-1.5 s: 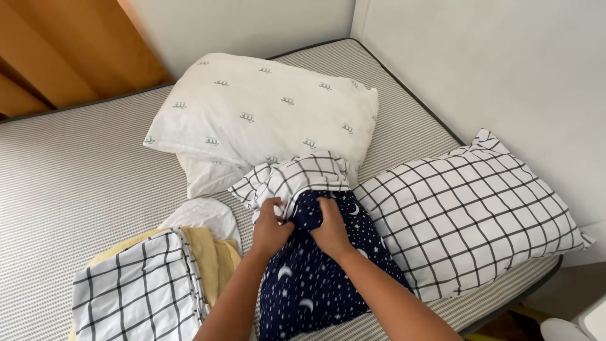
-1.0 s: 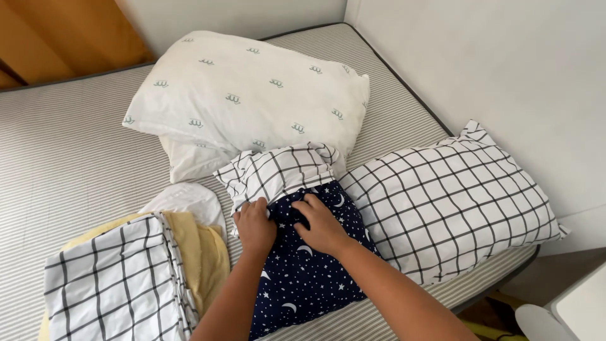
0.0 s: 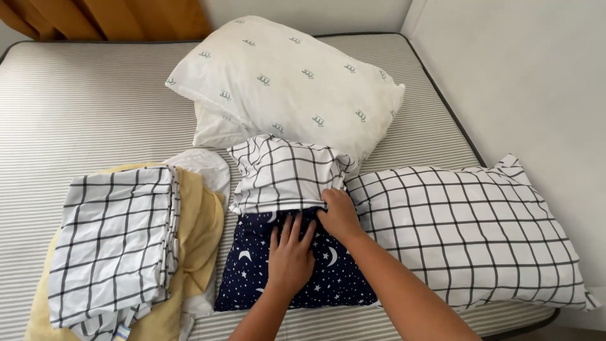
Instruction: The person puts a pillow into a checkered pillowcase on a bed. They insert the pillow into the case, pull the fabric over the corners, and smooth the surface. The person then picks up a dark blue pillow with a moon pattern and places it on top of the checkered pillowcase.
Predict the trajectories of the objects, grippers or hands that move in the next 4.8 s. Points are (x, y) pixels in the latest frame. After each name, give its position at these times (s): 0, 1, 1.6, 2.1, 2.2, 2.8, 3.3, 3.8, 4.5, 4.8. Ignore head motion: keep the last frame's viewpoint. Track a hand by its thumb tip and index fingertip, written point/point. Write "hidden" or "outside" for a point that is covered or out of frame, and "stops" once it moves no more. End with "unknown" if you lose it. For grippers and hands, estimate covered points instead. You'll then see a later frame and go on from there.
navy moon-and-star pillow: (303, 260) (295, 241) (302, 248) (287, 257) (278, 260) (248, 290) (241, 285) (255, 287) (298, 261) (304, 257)
white checkered pillowcase: (289, 175) (292, 169) (291, 171) (270, 175) (256, 171) (232, 191) (232, 188) (236, 185) (301, 160) (300, 174)
left hand: (308, 249)/(308, 222) (301, 219)/(297, 211) (299, 217)/(300, 208) (269, 221)/(265, 217) (264, 210)/(257, 202) (255, 229)/(260, 221) (244, 242)/(245, 232) (257, 243)/(253, 231) (268, 207)/(274, 196) (264, 219)/(268, 211)
right hand: (320, 211)/(325, 202) (323, 216)/(324, 206) (322, 219)/(346, 184) (294, 225)/(299, 204) (286, 230)/(290, 201) (243, 263)/(262, 221) (250, 246)/(256, 216) (270, 219)/(269, 210) (323, 186)/(320, 172) (333, 204)/(332, 193)

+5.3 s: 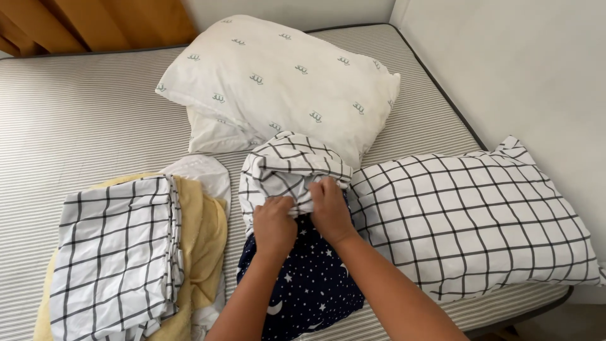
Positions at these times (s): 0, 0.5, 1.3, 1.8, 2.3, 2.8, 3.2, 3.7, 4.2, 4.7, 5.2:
navy moon-and-star pillow: (308, 270) (294, 281) (266, 263) (283, 254) (305, 265) (300, 262) (291, 265) (284, 277) (285, 277) (298, 270) (338, 259)
white checkered pillowcase: (294, 173) (290, 199) (277, 175) (296, 167) (306, 174) (300, 171) (298, 176) (294, 177) (290, 184) (310, 175) (335, 153)
left hand: (285, 214)/(292, 208) (239, 248)/(233, 232) (232, 191)/(217, 188) (275, 218)/(264, 188) (292, 240)/(296, 195) (300, 246)/(278, 189) (279, 235)/(278, 224) (275, 234)/(274, 216) (247, 229)/(242, 218) (275, 221)/(269, 212) (315, 191)/(318, 181)
right hand: (318, 197)/(313, 188) (346, 230)/(347, 218) (300, 214)/(311, 220) (300, 252)/(298, 204) (335, 181)/(335, 184) (293, 203)/(289, 200) (304, 235)/(297, 228) (278, 242)/(280, 219) (292, 243)/(296, 235) (303, 231)/(316, 218) (332, 211)/(343, 206)

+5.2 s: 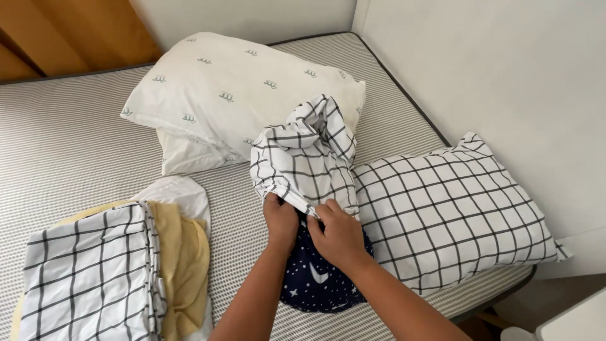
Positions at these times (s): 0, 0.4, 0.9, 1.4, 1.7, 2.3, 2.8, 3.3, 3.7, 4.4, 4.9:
navy moon-and-star pillow: (317, 265) (334, 244) (345, 244) (308, 226) (301, 239) (282, 259) (288, 254) (328, 262) (332, 268) (314, 279) (304, 284)
white checkered pillowcase: (305, 161) (324, 150) (327, 153) (291, 128) (279, 159) (265, 163) (270, 166) (304, 181) (316, 169) (305, 188) (297, 193)
left hand: (290, 200)/(292, 189) (318, 184)/(315, 185) (296, 182)/(287, 182) (306, 164)/(307, 153) (281, 197)/(279, 191) (290, 215)/(284, 203) (266, 210)/(270, 193) (261, 228)/(254, 213) (285, 193)/(292, 185) (302, 229)/(300, 222) (276, 244)/(278, 229)
right hand: (306, 219)/(317, 212) (342, 243)/(346, 183) (362, 211)/(364, 201) (361, 188)/(358, 187) (337, 208)/(340, 186) (301, 247)/(283, 204) (290, 233)/(291, 210) (360, 238)/(358, 226) (337, 249)/(350, 226) (326, 250)/(333, 233) (312, 273)/(303, 254)

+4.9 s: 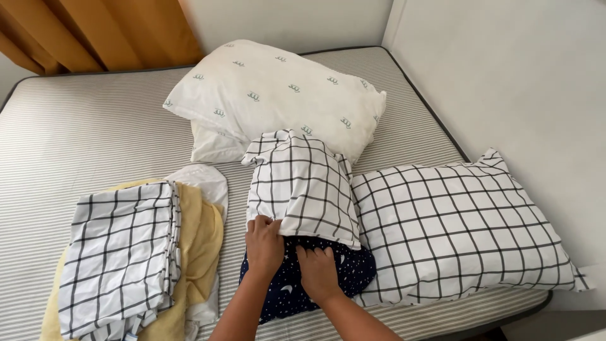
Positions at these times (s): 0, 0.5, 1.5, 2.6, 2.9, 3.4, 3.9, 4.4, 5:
navy moon-and-star pillow: (298, 275) (320, 270) (339, 257) (331, 251) (336, 283) (324, 258) (308, 250) (280, 242) (248, 230)
white checkered pillowcase: (301, 189) (291, 192) (273, 204) (287, 181) (294, 202) (263, 197) (244, 197) (223, 194) (215, 171)
left hand: (276, 234)/(279, 221) (312, 239)/(309, 250) (295, 236)/(293, 230) (309, 191)/(312, 202) (367, 212)/(364, 232) (327, 221)/(282, 163) (305, 228)/(292, 176) (262, 220)/(255, 186) (220, 196)/(212, 176)
right hand: (308, 266)/(300, 247) (336, 219)/(338, 217) (301, 292)/(303, 215) (334, 214)/(356, 203) (350, 198)/(357, 192) (314, 207)/(323, 183) (308, 206)/(302, 180) (299, 205)/(304, 195) (272, 188)/(275, 190)

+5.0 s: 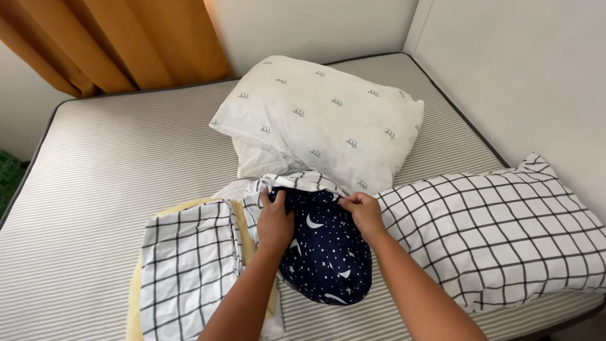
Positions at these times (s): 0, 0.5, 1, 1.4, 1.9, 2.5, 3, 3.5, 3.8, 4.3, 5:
navy moon-and-star pillow: (322, 244) (305, 231) (298, 224) (288, 191) (298, 165) (274, 190) (259, 195) (317, 192) (328, 194) (370, 171) (366, 225)
white checkered pillowcase: (284, 188) (267, 175) (284, 173) (282, 242) (286, 239) (299, 256) (303, 226) (323, 233) (352, 240) (306, 194) (316, 221)
left hand: (292, 212)/(284, 193) (270, 201)/(261, 183) (261, 191)/(249, 181) (238, 168)/(223, 164) (245, 144)/(227, 132) (323, 219)/(345, 183) (335, 211)/(346, 195) (283, 184)/(243, 170) (303, 180)/(304, 175) (352, 164)/(353, 134) (320, 215)/(294, 197)
right hand: (340, 201)/(341, 202) (348, 213)/(345, 215) (349, 256)/(349, 257) (358, 206)/(349, 210) (365, 160)/(354, 162) (355, 193)/(356, 181) (334, 159)/(333, 141) (395, 148)/(410, 143) (325, 235)/(339, 180) (400, 178)/(406, 172) (376, 217)/(369, 207)

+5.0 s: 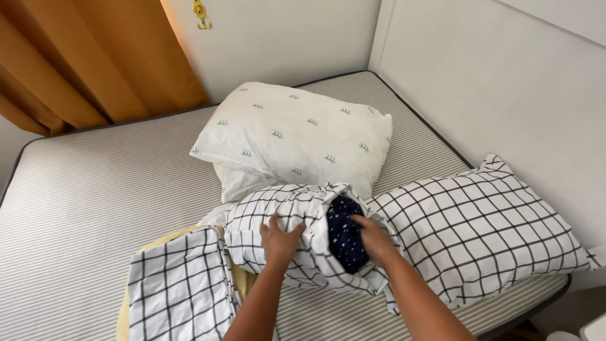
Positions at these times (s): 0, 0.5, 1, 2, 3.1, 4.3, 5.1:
navy moon-and-star pillow: (346, 234) (374, 306) (393, 332) (406, 307) hidden hidden hidden
white checkered pillowcase: (298, 235) (307, 257) (317, 282) (317, 275) (326, 273) (358, 269) (355, 257)
left hand: (302, 229)/(275, 214) (327, 296)/(313, 250) outside/(319, 298) (295, 280)/(278, 275) (293, 293)/(295, 276) (317, 257)/(311, 252) (330, 255)/(317, 238)
right hand: (354, 226)/(348, 217) (375, 258)/(372, 259) (351, 310)/(328, 260) (364, 339)/(355, 278) (356, 251)/(356, 234) (366, 210)/(366, 204) (367, 254)/(362, 229)

